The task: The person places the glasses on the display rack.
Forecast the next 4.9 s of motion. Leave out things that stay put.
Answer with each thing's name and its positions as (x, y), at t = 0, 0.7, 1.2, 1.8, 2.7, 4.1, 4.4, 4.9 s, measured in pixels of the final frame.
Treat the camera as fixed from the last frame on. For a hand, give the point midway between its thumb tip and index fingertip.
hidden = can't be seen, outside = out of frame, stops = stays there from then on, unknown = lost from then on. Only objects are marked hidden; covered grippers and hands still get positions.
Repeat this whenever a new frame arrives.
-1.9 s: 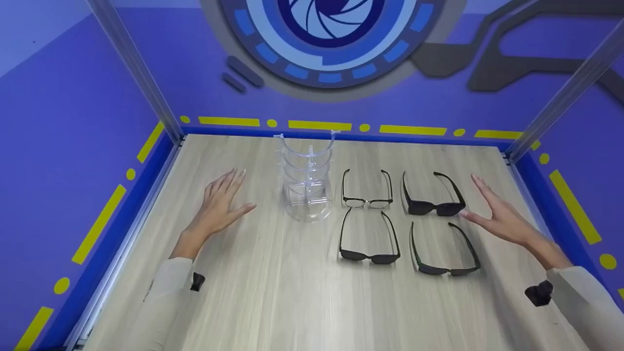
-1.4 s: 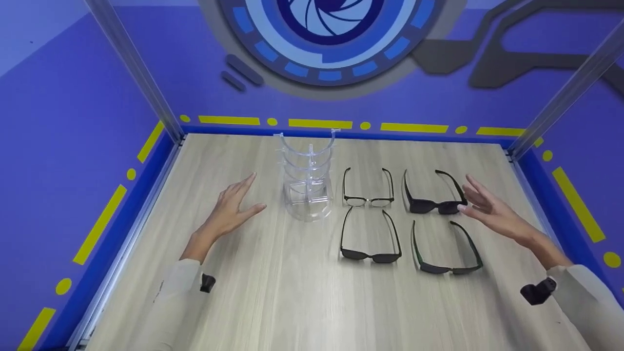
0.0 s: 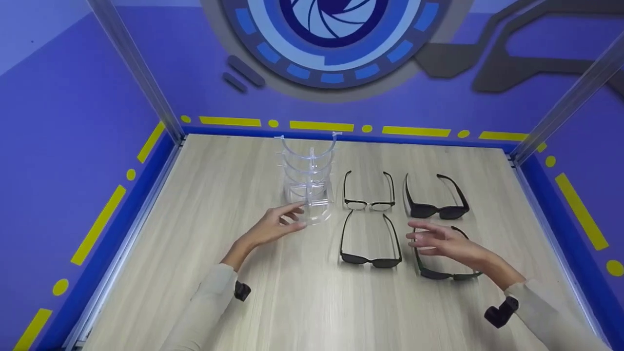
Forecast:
black thin-framed sunglasses: (371, 260) (371, 260) (371, 260) (371, 260) (369, 263) (351, 258) (346, 256) (340, 251)
left hand: (308, 217) (335, 232) (344, 235) (349, 239) (345, 243) (326, 242) (320, 241) (314, 238)
right hand: (416, 235) (407, 241) (402, 246) (400, 252) (401, 256) (383, 246) (378, 244) (372, 241)

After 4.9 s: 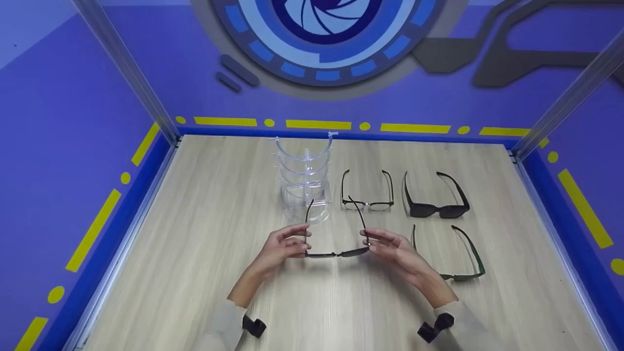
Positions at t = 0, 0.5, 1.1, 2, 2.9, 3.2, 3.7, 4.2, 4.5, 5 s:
black thin-framed sunglasses: (337, 253) (333, 251) (326, 247) (316, 237) (310, 211) (310, 207) (307, 201) stops
left hand: (312, 240) (307, 237) (301, 235) (289, 225) (284, 203) (283, 201) stops
right hand: (370, 242) (365, 238) (358, 235) (347, 224) (342, 201) (341, 197) (337, 191) stops

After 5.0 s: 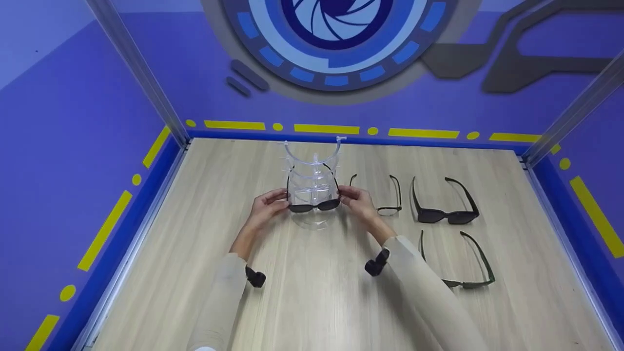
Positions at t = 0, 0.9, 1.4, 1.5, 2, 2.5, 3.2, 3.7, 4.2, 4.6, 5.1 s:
left hand: (291, 201) (281, 204) (276, 213) (277, 213) (286, 222) (306, 227) (340, 235) (371, 244) (406, 257) (417, 261) (422, 261)
right hand: (343, 198) (350, 200) (361, 210) (364, 212) (383, 224) (420, 225) (474, 233) (498, 244) (496, 259) (490, 263) (491, 264)

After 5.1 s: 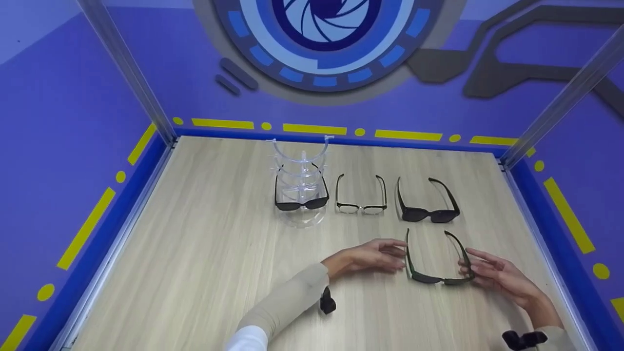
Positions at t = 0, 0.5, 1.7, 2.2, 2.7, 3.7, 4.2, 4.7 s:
green-framed sunglasses: (442, 280) (438, 283) (423, 282) (411, 282) (398, 280) (372, 274) (363, 272) (353, 269)
left hand: (406, 258) (405, 258) (398, 258) (387, 259) (373, 257) (348, 251) (338, 249) (327, 247)
right hand: (470, 260) (470, 265) (458, 267) (445, 264) (432, 264) (405, 259) (396, 257) (387, 253)

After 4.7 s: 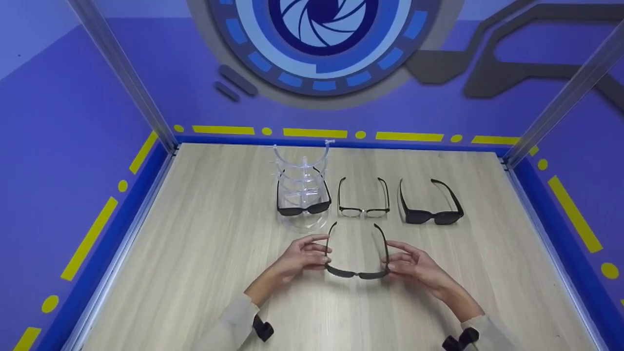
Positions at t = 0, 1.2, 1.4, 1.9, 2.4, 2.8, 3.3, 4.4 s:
green-framed sunglasses: (357, 274) (336, 260) (336, 259) (333, 258) (333, 255) (330, 252) (322, 246) (312, 226)
left hand: (331, 251) (309, 242) (308, 242) (307, 240) (306, 237) (301, 234) (294, 229) (284, 215)
right hand: (391, 257) (371, 247) (370, 246) (369, 245) (369, 241) (366, 237) (357, 231) (345, 212)

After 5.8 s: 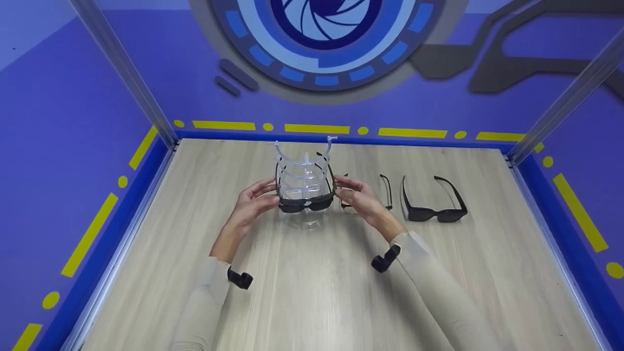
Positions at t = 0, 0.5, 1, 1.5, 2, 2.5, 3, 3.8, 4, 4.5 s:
left hand: (280, 193) (280, 187) (280, 187) (280, 186) (271, 188) (267, 202) (284, 213) (314, 225) (322, 226) (338, 224)
right hand: (340, 189) (338, 185) (338, 186) (339, 186) (344, 187) (350, 198) (360, 211) (380, 223) (387, 224) (397, 226)

